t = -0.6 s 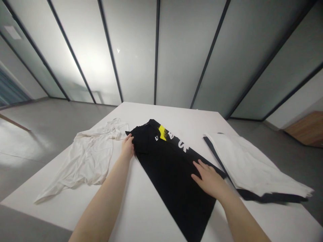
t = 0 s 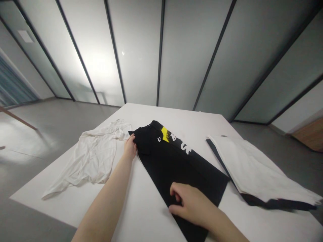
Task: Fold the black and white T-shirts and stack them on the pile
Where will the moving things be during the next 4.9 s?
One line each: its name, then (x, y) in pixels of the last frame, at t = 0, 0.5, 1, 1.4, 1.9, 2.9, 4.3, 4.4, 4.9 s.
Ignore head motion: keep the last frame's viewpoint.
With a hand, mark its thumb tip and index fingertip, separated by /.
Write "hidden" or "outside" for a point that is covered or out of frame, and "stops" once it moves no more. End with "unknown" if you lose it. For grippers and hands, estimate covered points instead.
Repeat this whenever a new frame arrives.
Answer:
black T-shirt with yellow and white print: (176, 172) (176, 172) (177, 172) (178, 171) (169, 174) (176, 171) (178, 162) stops
left hand: (135, 137)/(134, 133) (137, 140)/(138, 137) (136, 137)/(136, 134) (134, 136)/(132, 132) (123, 135)/(122, 134) (151, 145)/(152, 143) (144, 146)/(140, 144) (141, 144)/(137, 142) (139, 137)/(137, 133)
right hand: (175, 205)/(176, 198) (178, 212)/(165, 209) (183, 210)/(177, 211) (189, 207)/(181, 209) (191, 222)/(185, 240) (200, 187)/(200, 187) (212, 177)/(208, 174) (211, 175)/(208, 173) (212, 174)/(214, 180)

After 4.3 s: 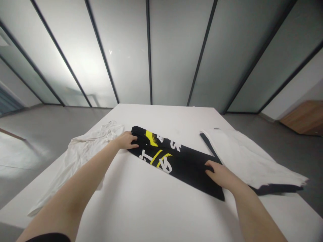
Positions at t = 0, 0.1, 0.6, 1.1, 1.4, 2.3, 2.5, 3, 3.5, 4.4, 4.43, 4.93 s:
left hand: (138, 146)/(134, 145) (135, 145)/(131, 143) (132, 138)/(130, 134) (151, 145)/(153, 143) (169, 165)/(168, 152) (142, 144)/(136, 138) (134, 140)/(128, 135) (171, 159)/(173, 150) (160, 151)/(162, 148) (148, 145)/(145, 139) (146, 144)/(142, 138) (133, 140)/(126, 136)
right hand: (207, 171)/(203, 168) (206, 169)/(204, 167) (207, 167)/(210, 174) (187, 166)/(184, 158) (176, 174)/(177, 161) (178, 170)/(180, 158) (185, 167)/(188, 156) (183, 157)/(179, 154) (210, 152)/(197, 148) (194, 160)/(198, 153) (194, 160)/(198, 153) (190, 162)/(190, 153)

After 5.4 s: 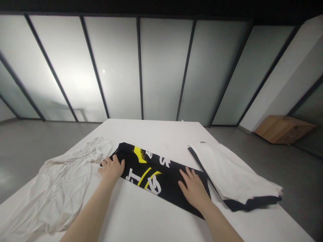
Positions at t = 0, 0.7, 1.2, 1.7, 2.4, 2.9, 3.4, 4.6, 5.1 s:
black T-shirt with yellow and white print: (159, 175) (159, 175) (159, 175) (159, 175) (160, 175) (160, 175) (160, 176) (157, 185) (159, 187)
left hand: (122, 159)/(115, 159) (120, 160)/(115, 155) (107, 157)/(106, 155) (117, 158)/(110, 158) (120, 157)/(118, 153) unknown

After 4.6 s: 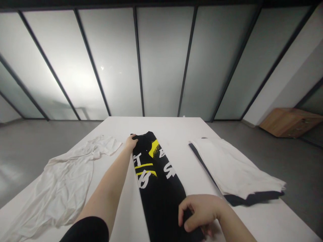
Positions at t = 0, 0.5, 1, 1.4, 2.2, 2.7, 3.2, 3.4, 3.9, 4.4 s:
black T-shirt with yellow and white print: (158, 180) (160, 182) (160, 182) (155, 180) (150, 177) (151, 176) (151, 176) (151, 176) (152, 177) (154, 199)
left hand: (137, 140)/(136, 135) (140, 146)/(137, 141) (155, 155)/(145, 148) (155, 152)/(148, 144) (151, 153)/(146, 145) (158, 240)/(154, 215) outside/(147, 238) (148, 237)/(147, 234) (140, 236)/(139, 233) (148, 204)/(152, 198)
right hand: (190, 233)/(180, 226) (180, 188)/(176, 185) (176, 197)/(170, 183) (169, 202)/(161, 188) (174, 228)/(162, 211) (173, 241)/(165, 225) (167, 241)/(161, 232) (165, 232)/(161, 230) (160, 235)/(156, 223) (161, 196)/(156, 194)

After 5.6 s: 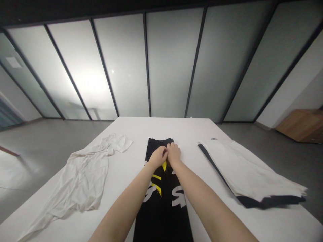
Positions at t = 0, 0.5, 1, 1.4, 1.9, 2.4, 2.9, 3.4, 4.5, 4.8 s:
left hand: (166, 152)/(167, 152) (166, 152)/(166, 154) (165, 151)/(165, 158) (166, 152)/(166, 154) (167, 154)/(166, 160) (153, 152)/(151, 147) (149, 143)/(149, 143) (146, 144)/(148, 148) (144, 138)/(146, 146) (154, 148)/(148, 141)
right hand: (168, 148)/(168, 148) (168, 147)/(168, 147) (169, 146)/(167, 146) (168, 147)/(168, 146) (170, 146)/(168, 146) (171, 148)/(171, 143) (172, 146)/(171, 141) (176, 146)/(177, 149) (175, 138)/(174, 145) (172, 148)/(173, 141)

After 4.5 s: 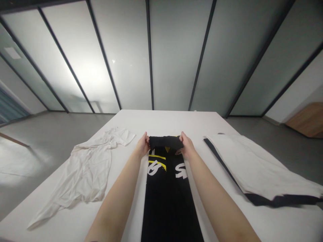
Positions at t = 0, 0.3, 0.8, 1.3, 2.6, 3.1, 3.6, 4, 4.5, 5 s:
black T-shirt with yellow and white print: (168, 184) (168, 185) (169, 187) (169, 178) (169, 181) (170, 183) (167, 166) (167, 160) stops
left hand: (148, 132)/(149, 140) (157, 142)/(151, 135) (153, 144)/(153, 146) (156, 138)/(154, 133) (158, 163)/(157, 157) (160, 186)/(162, 175) (156, 162)/(154, 156) (153, 158)/(151, 158) (158, 178)/(157, 170) (151, 189)/(154, 181)
right hand: (180, 133)/(178, 139) (176, 143)/(177, 136) (177, 144)/(175, 144) (178, 141)/(176, 133) (183, 170)/(180, 161) (182, 179)/(176, 170) (177, 164)/(174, 160) (177, 155)/(174, 151) (179, 175)/(178, 164) (178, 175)/(178, 167)

